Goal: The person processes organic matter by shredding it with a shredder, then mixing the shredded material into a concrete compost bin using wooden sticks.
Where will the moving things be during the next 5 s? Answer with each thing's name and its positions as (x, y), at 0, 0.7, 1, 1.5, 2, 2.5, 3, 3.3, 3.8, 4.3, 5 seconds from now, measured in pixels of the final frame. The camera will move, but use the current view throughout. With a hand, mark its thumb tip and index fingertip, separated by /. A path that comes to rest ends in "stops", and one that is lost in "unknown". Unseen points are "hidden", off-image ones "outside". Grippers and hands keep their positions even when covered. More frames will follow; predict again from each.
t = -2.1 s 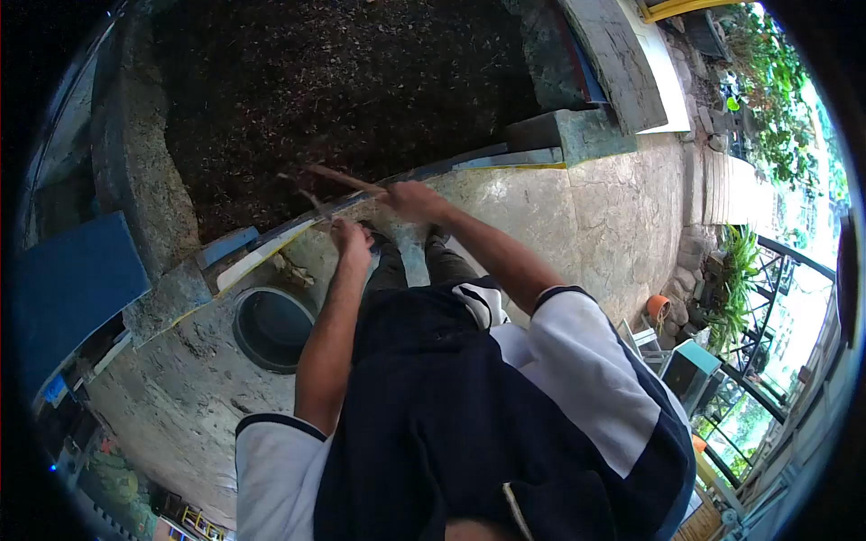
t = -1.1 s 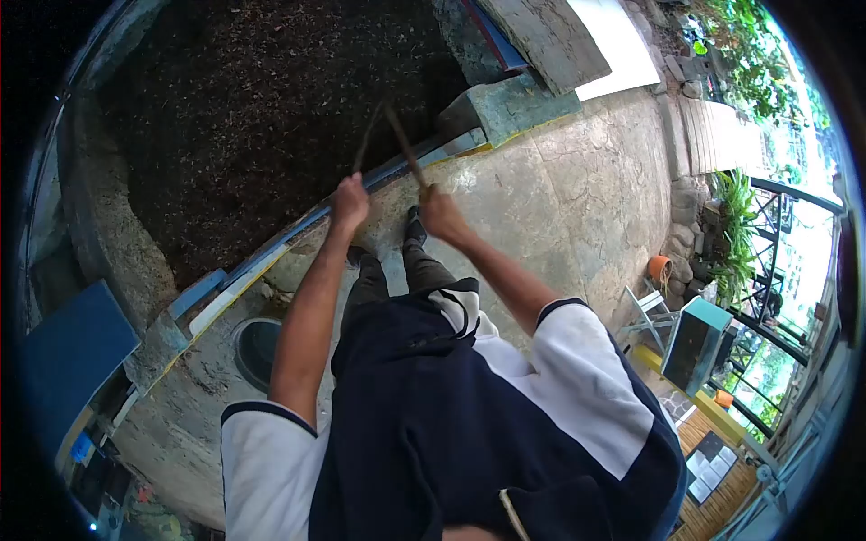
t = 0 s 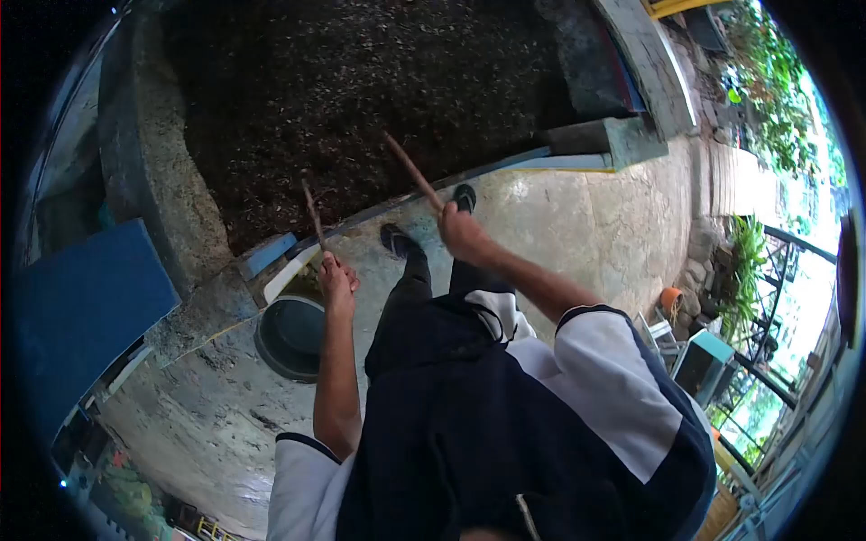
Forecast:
thick wooden stick: (417, 176) (426, 148) (471, 117) (523, 54) (450, 71) (393, 145) (544, 40) (481, 34) (403, 62) (355, 94) (358, 119)
thin crooked wooden stick: (315, 218) (311, 227) (281, 232) (349, 137) (248, 128) (451, 97) (271, 57) (213, 116) outside (475, 32) (227, 131)
left hand: (325, 248)/(338, 262) (329, 223)/(344, 229) (296, 226)/(302, 228) (353, 179)/(363, 198) (264, 133)/(267, 147) (455, 120)/(440, 124) (264, 96)/(264, 110) (225, 121)/(220, 122) (376, 15)/(373, 20) (484, 53)/(475, 58) (236, 158)/(241, 169)
right hand: (439, 210)/(450, 212) (476, 182)/(486, 184) (512, 157)/(521, 161) (512, 97)/(519, 93) (450, 107)/(460, 102) (428, 197)/(425, 187) (546, 87)/(555, 94) (476, 72)/(477, 78) (397, 93)/(407, 91) (359, 116)/(352, 134) (399, 142)/(406, 135)

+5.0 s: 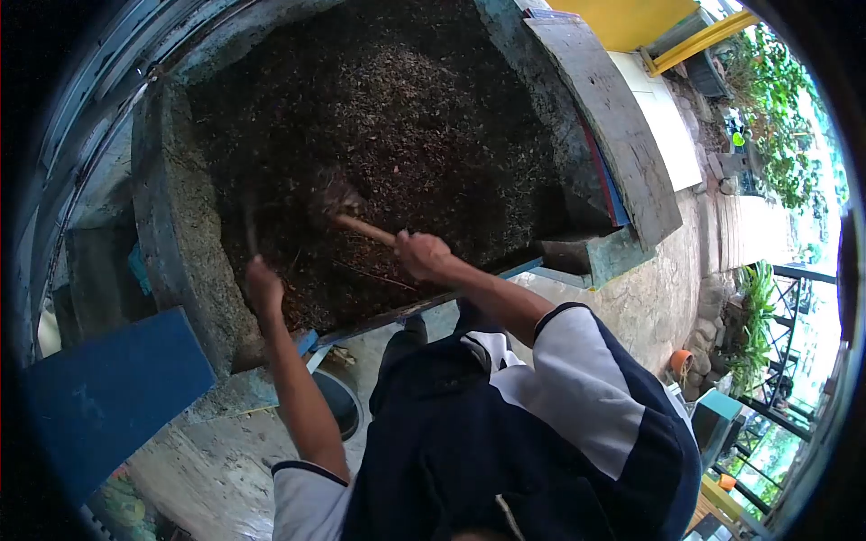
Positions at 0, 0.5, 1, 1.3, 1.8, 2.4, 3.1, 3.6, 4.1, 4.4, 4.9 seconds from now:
thick wooden stick: (367, 230) (475, 186) (525, 211) (473, 222) (346, 320) (474, 257) (499, 173) (433, 136) (378, 224) (428, 257) (515, 228)
thin crooked wooden stick: (252, 230) (337, 222) (472, 214) (375, 264) (288, 316) (379, 277) (255, 246) (326, 259) (267, 198) (343, 113) (490, 81)
left hand: (261, 258)/(265, 264) (359, 235)/(351, 235) (466, 244)/(457, 246) (374, 295)/(370, 299) (309, 340)/(320, 343) (402, 291)/(408, 301) (259, 241)/(254, 243) (333, 284)/(330, 289) (280, 212)/(282, 217) (361, 126)/(359, 131) (494, 94)/(489, 99)
right hand: (403, 253)/(409, 245) (486, 218)/(494, 221) (524, 245)/(529, 253) (472, 258)/(481, 260) (384, 339)/(384, 328) (500, 293)/(507, 289) (505, 230)/(512, 233) (420, 168)/(429, 167) (398, 252)/(402, 253) (464, 292)/(471, 289) (533, 274)/(541, 275)

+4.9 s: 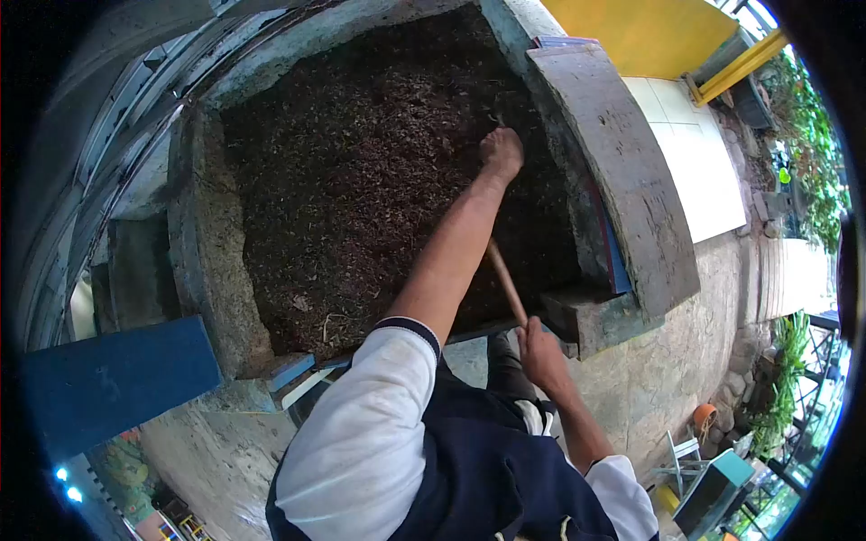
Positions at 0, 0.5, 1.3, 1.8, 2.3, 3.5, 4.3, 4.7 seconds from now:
thick wooden stick: (507, 281) (551, 154) (551, 34) (551, 32) (543, 27) stops
thin crooked wooden stick: (499, 122) (330, 120) (413, 136) (348, 58) hidden (332, 68) (450, 75) (419, 127)
left hand: (502, 135)/(500, 140) (322, 146)/(317, 149) (383, 140)/(373, 137) (344, 76)/(339, 75) (315, 104)/(317, 109) (331, 82)/(324, 86) (441, 83)/(431, 85) (393, 148)/(383, 152)
right hand: (519, 330)/(530, 331) (607, 241)/(605, 222) (580, 68)/(588, 64) (584, 72)/(592, 70) (577, 70)/(584, 74) (573, 69)/(581, 75) stops

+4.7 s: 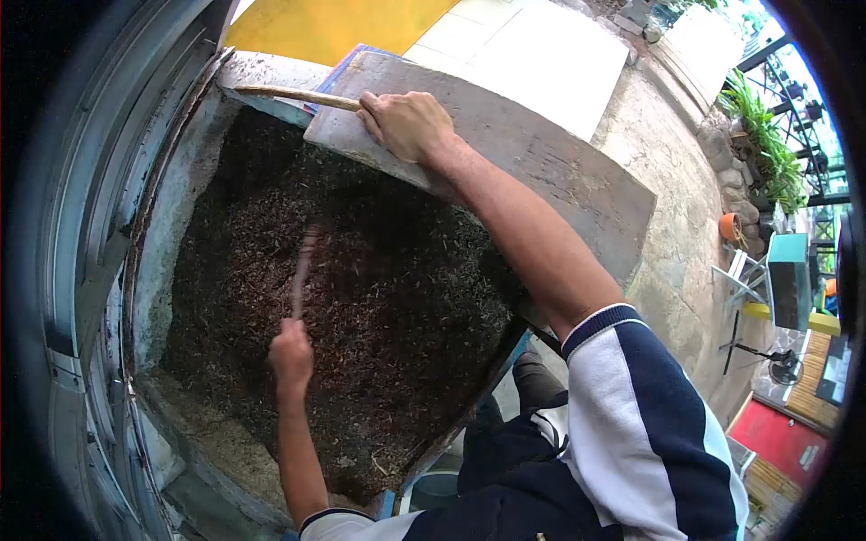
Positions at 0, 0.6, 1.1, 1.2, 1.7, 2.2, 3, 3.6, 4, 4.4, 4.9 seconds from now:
thick wooden stick: (306, 96) (305, 93) (289, 90) (301, 90) (306, 88) (295, 93) (352, 108) (347, 103) hidden hidden hidden
thin crooked wooden stick: (300, 281) (304, 216) (385, 279) (338, 295) (248, 285) (357, 318) (367, 335) (375, 349) (377, 288) (316, 395) (330, 398)
left hand: (299, 322)/(296, 328) (309, 224)/(305, 236) (379, 305)/(373, 310) (347, 322)/(344, 324) (254, 296)/(257, 300) (360, 331)/(355, 337) (278, 336)/(280, 344) (388, 358)/(386, 367) (387, 316)/(381, 325) (326, 404)/(328, 411) (326, 487)/(327, 489)
right hand: (363, 114)/(379, 111) (362, 111)/(374, 105) (344, 106)/(357, 99) (356, 105)/(369, 98) (362, 105)/(374, 95) (355, 107)/(360, 95) (370, 111)/(385, 105) (367, 106)/(384, 102) (361, 121)/(373, 113) (372, 112)/(391, 105) (377, 112)/(394, 105)

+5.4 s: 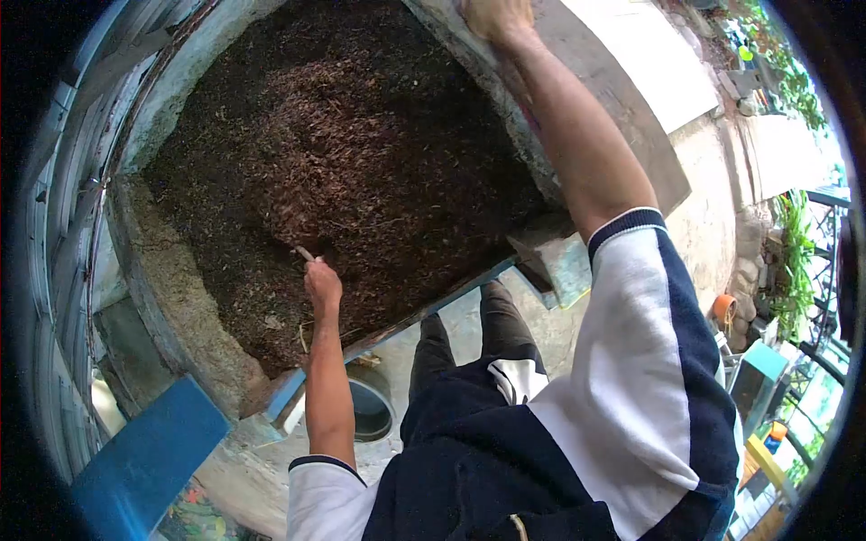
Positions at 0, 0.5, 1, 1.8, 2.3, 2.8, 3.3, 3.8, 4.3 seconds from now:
thick wooden stick: hidden outside (551, 132) (469, 239) (415, 104) (371, 201) (302, 358) (359, 162) (324, 346)
thin crooked wooden stick: (303, 253) (373, 243) (247, 308) (397, 249) (334, 366) (330, 371) (299, 395) (333, 392) (325, 377)
left hand: (319, 259)/(320, 269) (380, 263)/(379, 270) (260, 307)/(270, 310) (407, 267)/(402, 271) (357, 404)/(367, 407) (353, 405)/(367, 407) (334, 417)/(345, 411) (361, 422)/(367, 421) (354, 413)/(360, 412)
right hand: outside (467, 5)/(477, 2) (601, 217)/(603, 180) (509, 321)/(518, 289) (443, 153)/(448, 141) (387, 217)/(378, 196) (338, 360)/(323, 350) (394, 197)/(392, 182) (351, 345)/(331, 338)

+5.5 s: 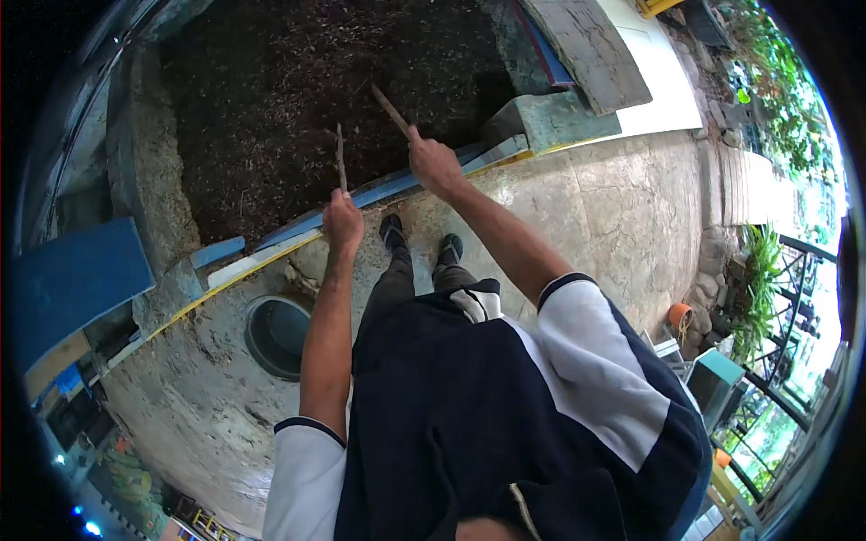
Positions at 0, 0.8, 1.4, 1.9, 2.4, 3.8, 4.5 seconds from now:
thick wooden stick: (392, 112) (381, 116) (418, 116) (444, 117) (379, 86) (411, 109) (412, 86)
thin crooked wooden stick: (341, 160) (315, 148) (267, 138) (411, 119) (189, 95) hidden (336, 70)
left hand: (344, 192)/(342, 195) (326, 165)/(323, 174) (275, 165)/(274, 172) (401, 156)/(392, 160) (195, 121)/(191, 128) (218, 101)/(214, 104) (333, 81)/(328, 89)
right hand: (420, 152)/(419, 128) (405, 165)/(403, 135) (446, 188)/(449, 156) (469, 192)/(475, 165) (410, 147)/(412, 120) (431, 165)/(437, 140) (421, 147)/(433, 125)

